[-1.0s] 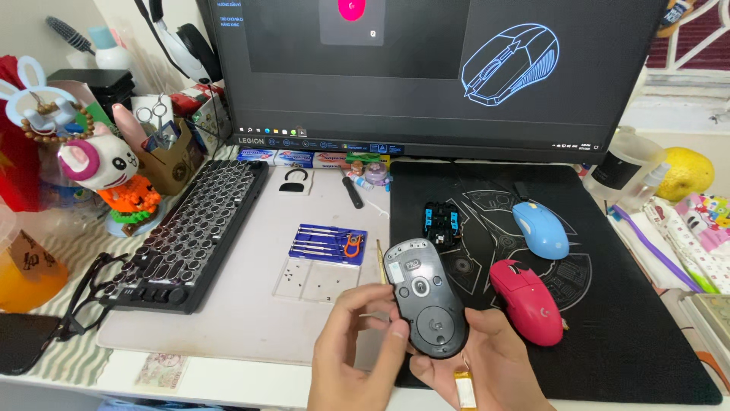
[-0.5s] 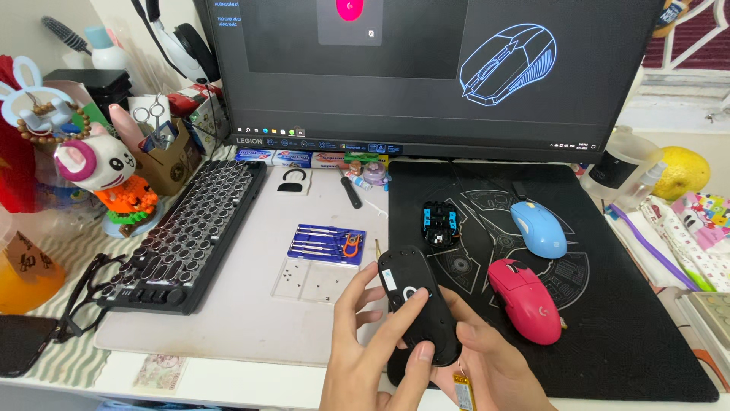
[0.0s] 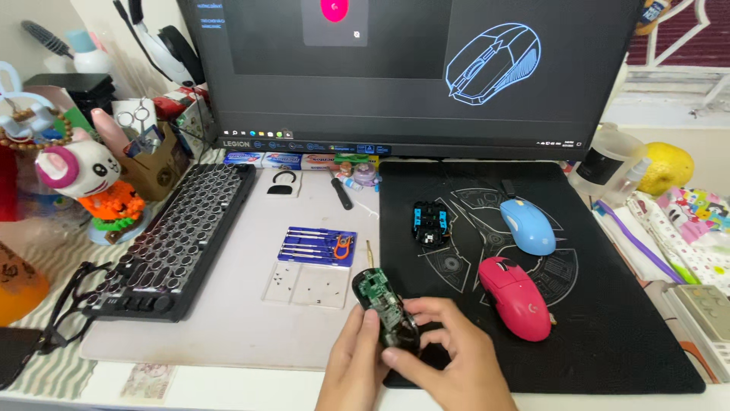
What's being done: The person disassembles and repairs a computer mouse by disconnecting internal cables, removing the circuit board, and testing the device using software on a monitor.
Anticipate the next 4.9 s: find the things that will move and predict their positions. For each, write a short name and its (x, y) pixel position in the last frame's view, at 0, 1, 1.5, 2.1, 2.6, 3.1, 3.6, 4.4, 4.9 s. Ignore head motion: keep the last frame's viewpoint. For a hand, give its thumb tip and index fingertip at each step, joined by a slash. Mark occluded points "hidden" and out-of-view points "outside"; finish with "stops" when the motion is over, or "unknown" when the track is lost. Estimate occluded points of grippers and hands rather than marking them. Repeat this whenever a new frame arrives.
black mouse base with circuit board and wired battery: (386, 311) (365, 301) (371, 305) (378, 313) (371, 307) (406, 326) (404, 309) (404, 305) (383, 304)
black mouse top shell with blue parts: (431, 225) (426, 225) (424, 221) (419, 274) (415, 309) stops
left hand: (372, 312)/(379, 289) (371, 318)/(376, 280) (383, 337)/(381, 284) (361, 320)/(388, 293) (378, 325)/(383, 289) (383, 333)/(380, 296) (386, 326)/(386, 297) (383, 325)/(390, 295) (355, 304)/(365, 302)
right hand: (390, 350)/(405, 307) (454, 232)/(449, 234) (451, 215)/(448, 217) (446, 253)/(438, 250) (445, 317)/(442, 315) (423, 376)/(425, 358) (416, 352)/(424, 345) (406, 334)/(427, 338) (400, 337)/(404, 335)

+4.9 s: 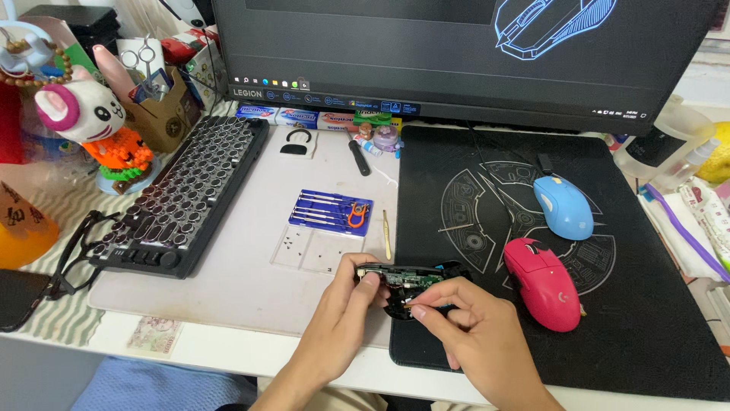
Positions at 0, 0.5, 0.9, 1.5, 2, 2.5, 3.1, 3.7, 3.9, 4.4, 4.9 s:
black mouse base with circuit board and wired battery: (401, 276) (402, 277) (413, 273) (406, 271) (434, 287) (432, 279) (432, 286) (437, 294) (433, 292) (426, 290) (426, 290)
black mouse top shell with blue parts: (439, 291) (439, 291) (439, 292) (429, 289) (445, 314) hidden hidden hidden (444, 322) stops
left hand: (372, 275)/(382, 273) (371, 270)/(383, 270) (386, 282)/(392, 270) (388, 288)/(394, 269) (412, 308)/(423, 282) (409, 305)/(421, 281) (407, 317)/(423, 299) (413, 321)/(423, 304) (410, 317)/(419, 297) (405, 312)/(412, 293) (401, 309)/(408, 291)
right hand: (417, 312)/(420, 311) (419, 321)/(419, 308) (426, 324)/(430, 303) (417, 306)/(415, 304) (430, 310)/(427, 310) (422, 300)/(416, 308) (425, 316)/(420, 323) (429, 323)/(429, 322) (426, 318)/(431, 314) (421, 312)/(424, 310) (424, 312)/(435, 302)

